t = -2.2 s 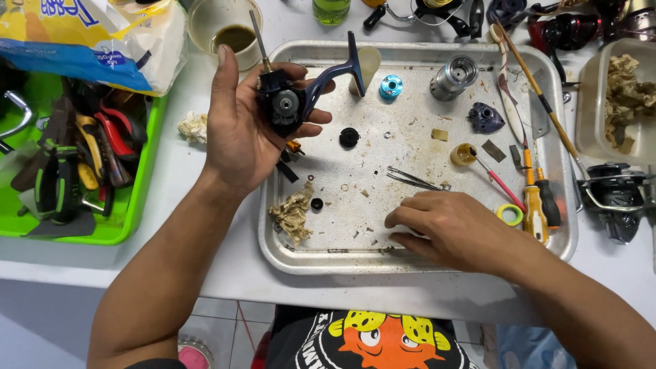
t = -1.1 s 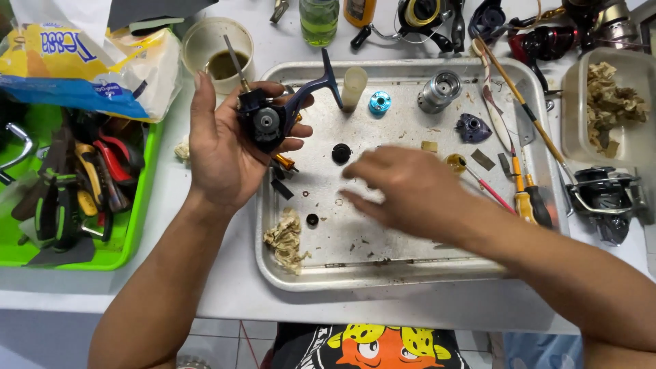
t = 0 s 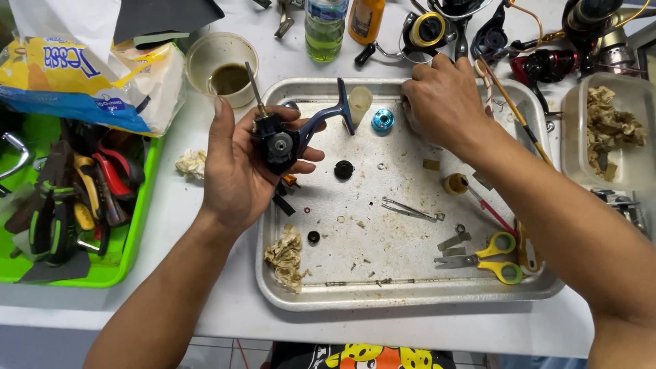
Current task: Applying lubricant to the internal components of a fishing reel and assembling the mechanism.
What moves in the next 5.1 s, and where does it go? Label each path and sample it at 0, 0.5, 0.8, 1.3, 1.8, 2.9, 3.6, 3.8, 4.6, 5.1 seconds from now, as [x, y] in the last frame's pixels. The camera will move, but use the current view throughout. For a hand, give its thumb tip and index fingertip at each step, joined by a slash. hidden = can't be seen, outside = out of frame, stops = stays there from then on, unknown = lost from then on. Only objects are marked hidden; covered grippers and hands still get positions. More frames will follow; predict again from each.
dark blue fishing reel body: [281, 144] [312, 167] [329, 190] [327, 194] [330, 196] [317, 180] [314, 178] stops
small pink-handled brush: [491, 209] [491, 209] [491, 209] [491, 209] [491, 209] [491, 209] [496, 199] [506, 185] [502, 168] [487, 178]
left hand: [219, 105]/[292, 117] [307, 146]/[315, 145] [343, 173]/[340, 167] [347, 178]/[352, 175] [347, 177]/[354, 175] [321, 155]/[319, 157] [315, 151]/[307, 149] [309, 148]/[297, 148] stops
right hand: [412, 94]/[421, 106] [407, 102]/[416, 98] [361, 168]/[367, 161] [343, 171]/[361, 168] [347, 177]/[359, 169] [465, 138]/[478, 131] [487, 203]/[497, 200] [502, 195]/[498, 178] [482, 175]/[478, 169] [469, 182]/[470, 180]

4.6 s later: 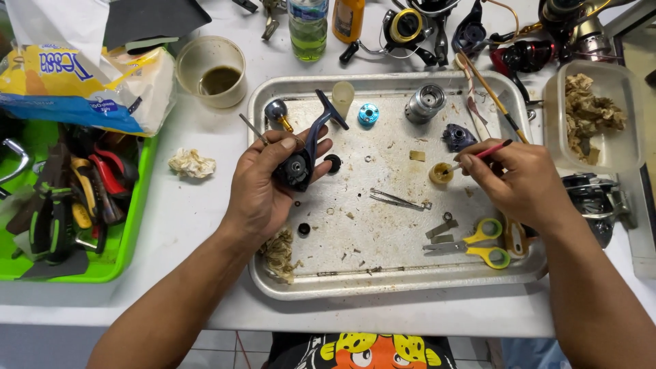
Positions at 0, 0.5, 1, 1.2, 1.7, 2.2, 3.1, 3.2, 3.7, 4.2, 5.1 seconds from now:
dark blue fishing reel body: [295, 166] [296, 167] [297, 168] [297, 168] [307, 181] [307, 183] [307, 183] [307, 183] [310, 182] [299, 168] [303, 174]
small pink-handled brush: [482, 155] [467, 165] [470, 161] [493, 152] [383, 205] [352, 206] [328, 230] [328, 232] [336, 236] [469, 179] [471, 194]
left hand: [293, 141]/[283, 139] [294, 141]/[286, 143] [293, 142]/[286, 142] [295, 142]/[289, 143] [303, 154]/[302, 156] [304, 152]/[302, 158] [305, 151]/[298, 159] [305, 152]/[299, 160] [307, 152]/[302, 158] [291, 141]/[282, 141] [299, 148]/[297, 148]
right hand: [463, 163]/[460, 157] [451, 170]/[452, 168] [453, 170]/[451, 165] [479, 153]/[469, 153] [381, 209]/[371, 197] [360, 207]/[348, 198] [351, 223]/[336, 220] [354, 226]/[337, 220] [362, 229]/[351, 221] [508, 183]/[476, 144] [467, 203]/[479, 188]

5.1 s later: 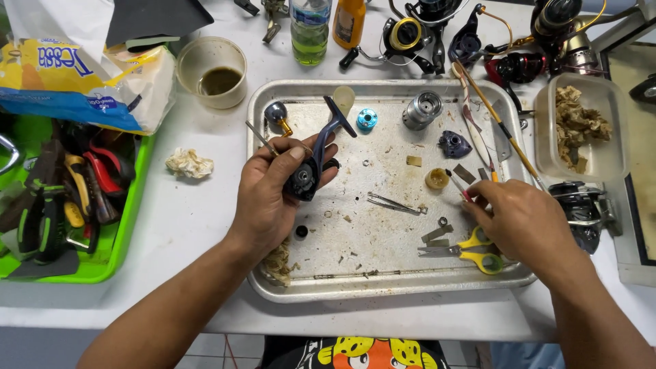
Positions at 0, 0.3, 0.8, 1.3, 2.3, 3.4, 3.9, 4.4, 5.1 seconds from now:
dark blue fishing reel body: [304, 176] [308, 177] [301, 174] [299, 173] [280, 165] [288, 171] [306, 183] [314, 192] [314, 199]
small pink-handled brush: [469, 199] [469, 203] [473, 212] stops
yellow-handled screwdriver: [496, 181] [496, 181] [496, 181] [509, 214] [585, 232] [393, 192] [389, 197] [399, 213] [394, 231]
crumpled brown-stained tissue: [277, 263] [277, 263] [277, 263] [277, 263] [277, 263] [352, 189] [342, 188] [348, 190] [350, 204]
left hand: [301, 151]/[299, 151] [305, 153]/[301, 155] [298, 148]/[291, 149] [294, 146]/[290, 147] [273, 137]/[270, 134] [287, 136]/[293, 138] [302, 156]/[311, 156] [317, 168]/[323, 167] [320, 174]/[327, 176]
right hand: [463, 209]/[474, 194] [464, 211]/[476, 201] [539, 169]/[560, 188] [490, 205]/[524, 215] [587, 232]/[577, 223] [369, 185]/[369, 176] [369, 184]/[365, 168] [396, 197]/[387, 185] [394, 213]/[377, 228]

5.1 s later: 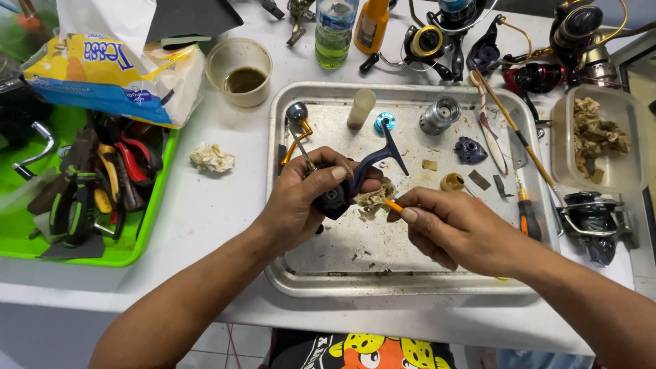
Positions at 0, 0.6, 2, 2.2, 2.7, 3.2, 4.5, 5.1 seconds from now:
dark blue fishing reel body: [336, 195] [326, 189] [330, 187] [313, 167] [312, 169] [335, 192] [341, 196] [343, 188]
yellow-handled screwdriver: [425, 221] [436, 223] [433, 207] [377, 248] [380, 237] hidden hidden [415, 225]
crumpled brown-stained tissue: [375, 199] [371, 187] [391, 206] [337, 251] [289, 258] stops
left hand: [344, 171]/[350, 173] [332, 161]/[338, 165] [333, 164]/[342, 160] [316, 136]/[320, 139] [316, 145]/[317, 143] [352, 176]/[357, 173] [363, 185]/[362, 191] [341, 166]/[356, 161]
right hand: [413, 212]/[395, 227] [430, 216]/[411, 220] [395, 216]/[398, 200] [342, 256]/[336, 241] [365, 242]/[350, 221] [407, 207]/[377, 174] [409, 222]/[373, 191] [403, 230]/[367, 197]

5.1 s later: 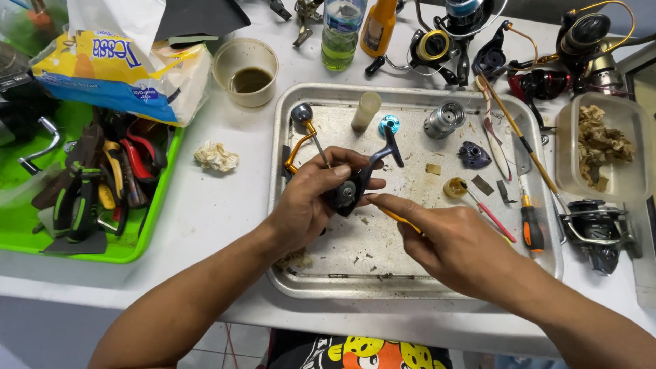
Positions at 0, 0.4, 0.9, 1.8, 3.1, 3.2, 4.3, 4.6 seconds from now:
yellow-handled screwdriver: [418, 230] [406, 227] [406, 228] [411, 224] [415, 213] [415, 212] [432, 209] [433, 207]
left hand: [346, 169]/[361, 164] [348, 181]/[364, 154] [354, 190]/[367, 154] [360, 202]/[369, 155] [353, 195]/[363, 148] [352, 193]/[362, 146] [353, 190]/[368, 153] [351, 192]/[368, 154]
right hand: [406, 234]/[371, 200] [394, 234]/[360, 198] [396, 232]/[359, 196] [386, 223]/[405, 219] [381, 210]/[402, 212] [377, 209]/[402, 215] [387, 221]/[386, 192] [399, 204]/[388, 193]

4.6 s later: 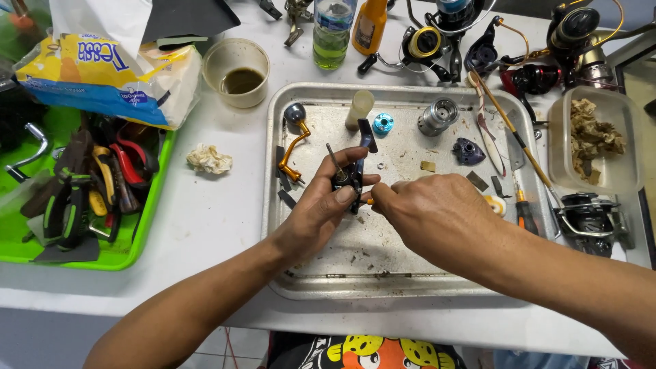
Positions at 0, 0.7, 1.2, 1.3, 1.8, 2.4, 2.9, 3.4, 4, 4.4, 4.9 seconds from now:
dark blue fishing reel body: [348, 181] [348, 178] [349, 176] [348, 176] [347, 176] [347, 179] [345, 178] [346, 178] [352, 189] [354, 193] [325, 151]
yellow-handled screwdriver: [430, 204] [430, 203] [430, 202] [429, 203] [428, 204] [432, 202] [432, 207] [427, 214] [421, 225] [428, 234] [405, 225]
left hand: [348, 192]/[364, 152] [347, 189]/[363, 150] [347, 188]/[362, 149] [346, 188]/[363, 149] [344, 187]/[361, 147] [360, 196]/[367, 158] [355, 187]/[365, 170] [357, 185]/[363, 176] [365, 206]/[369, 195] [368, 208]/[370, 199] [338, 163]/[351, 138]
right hand: [397, 202]/[385, 191] [385, 203]/[399, 208] [399, 200]/[398, 209] [389, 199]/[381, 186] [403, 202]/[385, 190] [397, 200]/[389, 202] [380, 205]/[384, 201] [375, 203]/[373, 207] [369, 207]/[381, 231] [367, 206]/[375, 234] [365, 200]/[363, 219]

